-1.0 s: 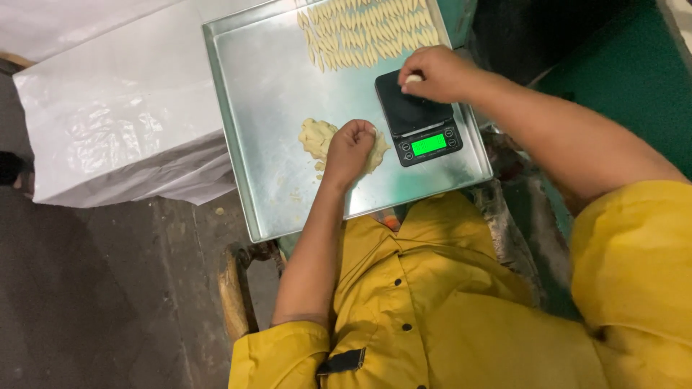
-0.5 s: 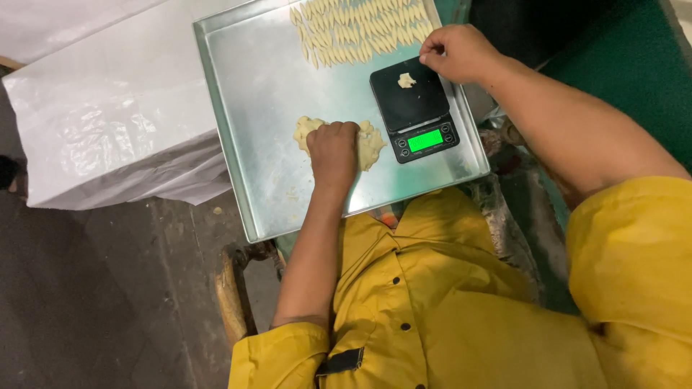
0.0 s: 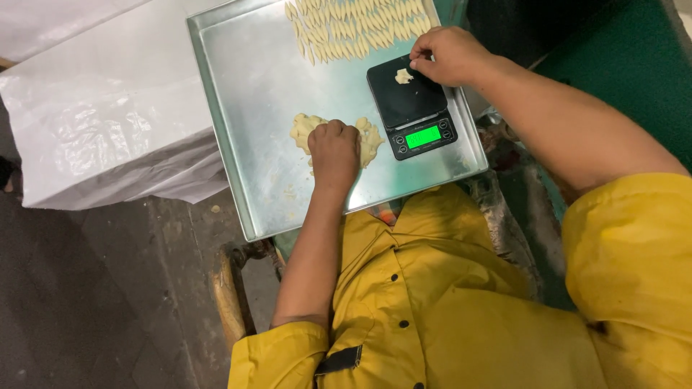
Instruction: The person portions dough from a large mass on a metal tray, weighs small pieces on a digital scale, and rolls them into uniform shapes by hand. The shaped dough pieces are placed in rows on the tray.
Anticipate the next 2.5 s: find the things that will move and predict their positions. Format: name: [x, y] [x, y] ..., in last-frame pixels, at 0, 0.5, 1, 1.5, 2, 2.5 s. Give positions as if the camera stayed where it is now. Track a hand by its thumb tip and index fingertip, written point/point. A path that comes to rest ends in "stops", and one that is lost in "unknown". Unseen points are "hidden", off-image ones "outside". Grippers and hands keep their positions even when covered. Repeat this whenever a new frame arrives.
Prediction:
small dough piece: [403, 77] [403, 77] [401, 77] [402, 77] [403, 76] [386, 85]
left hand: [352, 138]/[352, 138] [372, 155]/[352, 142] [368, 147]/[355, 141] [380, 160]/[368, 131] [361, 149]/[369, 141] [367, 124]/[363, 106]
right hand: [412, 63]/[414, 59] [411, 67]/[412, 61] [406, 75]/[407, 69] [404, 76]/[403, 62] [403, 86]/[398, 66] [391, 81]/[386, 82]

